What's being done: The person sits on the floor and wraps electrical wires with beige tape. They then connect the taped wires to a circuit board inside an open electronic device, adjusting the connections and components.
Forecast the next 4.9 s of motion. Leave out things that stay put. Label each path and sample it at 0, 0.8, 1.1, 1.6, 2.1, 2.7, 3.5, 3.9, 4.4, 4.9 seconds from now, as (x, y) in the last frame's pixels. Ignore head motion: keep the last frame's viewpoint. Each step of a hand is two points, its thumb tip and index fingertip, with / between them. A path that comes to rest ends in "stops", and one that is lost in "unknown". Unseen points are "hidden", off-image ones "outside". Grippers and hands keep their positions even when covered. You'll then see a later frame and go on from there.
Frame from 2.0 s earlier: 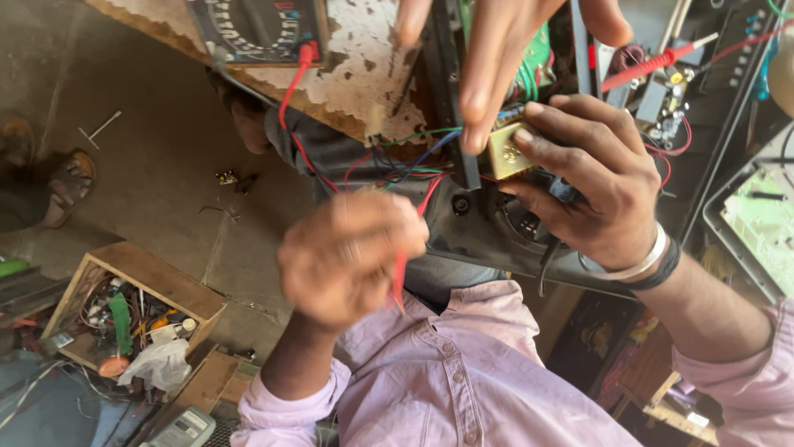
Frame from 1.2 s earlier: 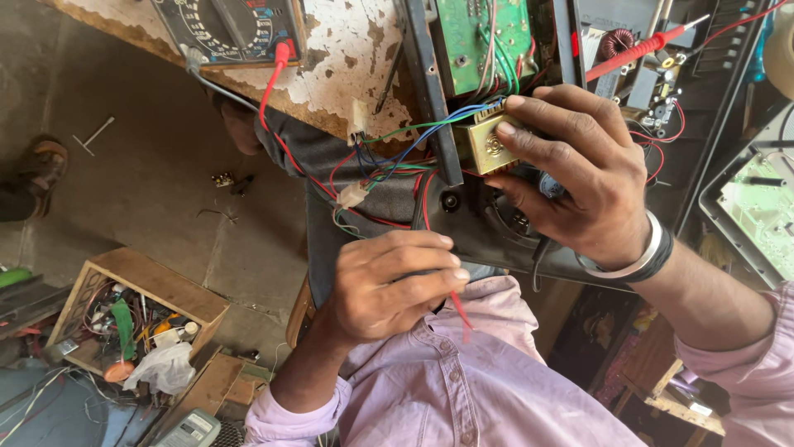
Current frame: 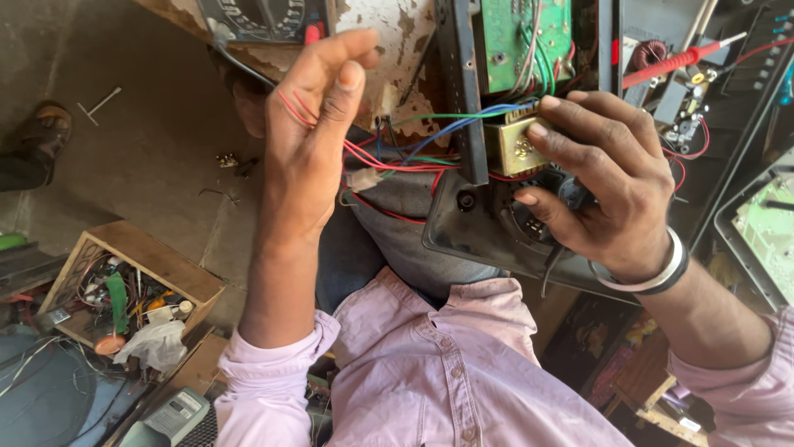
colored wire bundle with white connectors and beige tape: (385, 161) (367, 182) (367, 184) (384, 170) (375, 129) (385, 129) (401, 174) (406, 186) (413, 172) (404, 186)
small brass-colored transformer: (521, 143) (520, 142) (520, 144) (532, 144) (532, 140) (539, 143) (535, 143) (536, 136) (538, 143) (517, 146)
left hand: (357, 79)/(374, 54) (354, 147)/(349, 107) (342, 141)/(348, 107) (352, 134)/(361, 98) (461, 198)/(454, 115) (457, 159)/(477, 129) (490, 183)/(499, 147) (485, 202)/(497, 172) (473, 199)/(479, 180) (476, 197)/(475, 192)
right hand: (508, 188)/(533, 126) (511, 181)/(534, 125) (512, 179)/(534, 126) (523, 181)/(544, 123) (520, 175)/(549, 115) (517, 178)/(571, 105) (514, 180)/(533, 118) (511, 175)/(516, 126) (521, 172)/(513, 117) (496, 135)/(491, 111)

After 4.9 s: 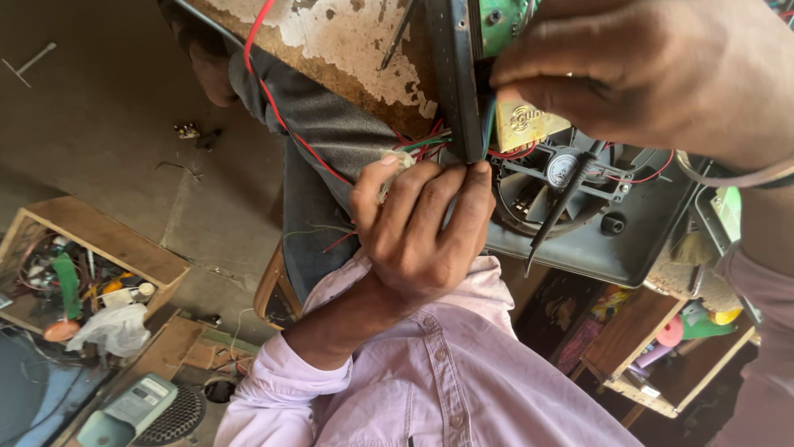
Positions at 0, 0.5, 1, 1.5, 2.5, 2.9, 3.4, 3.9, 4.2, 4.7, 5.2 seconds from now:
colored wire bundle with white connectors and beige tape: (399, 164) (399, 160) (403, 159) (431, 168) (392, 167) (398, 158) (396, 150) (385, 166) (397, 163) (452, 163) (470, 182)
small brass-colored transformer: (527, 117) (529, 112) (532, 112) (515, 116) (511, 122) (530, 121) (525, 119) (514, 124) (520, 120) (521, 124) (535, 124)
left hand: (479, 175)/(478, 169) (468, 180)/(473, 152) (451, 183)/(402, 110) (456, 173)/(431, 137) (326, 219)/(332, 160) (209, 204)/(195, 183) (114, 181)/(118, 166) (175, 144)/(167, 116) (357, 214)/(357, 146) (432, 249)/(425, 146) (434, 205)/(427, 162)
right hand: (504, 104)/(499, 76) (479, 76)/(470, 63) (497, 158)/(505, 77) (513, 157)/(512, 86) (525, 133)/(522, 83) (523, 144)/(515, 90) (529, 143)/(513, 95) (530, 143)/(528, 91) (527, 152)/(525, 94) (522, 155)/(521, 93) (526, 150)/(535, 85)

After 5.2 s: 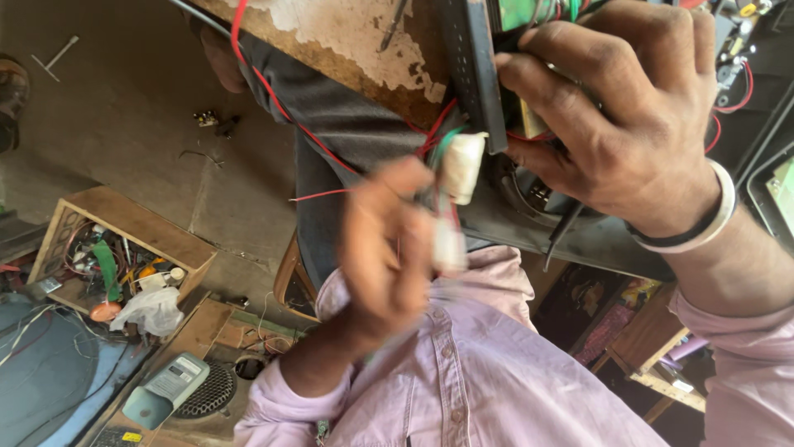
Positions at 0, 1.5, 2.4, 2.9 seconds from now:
colored wire bundle with white connectors and beige tape: (457, 186) (459, 199) (478, 200) (458, 198)
small brass-colored transformer: (531, 118) (534, 119) (548, 120) (552, 122)
left hand: (418, 213)/(413, 166) (461, 180)/(486, 152) (460, 175)/(475, 156) (456, 167)/(459, 156)
right hand: (524, 144)/(526, 76) (538, 145)/(537, 63) (560, 138)/(548, 72) (557, 153)/(562, 72)

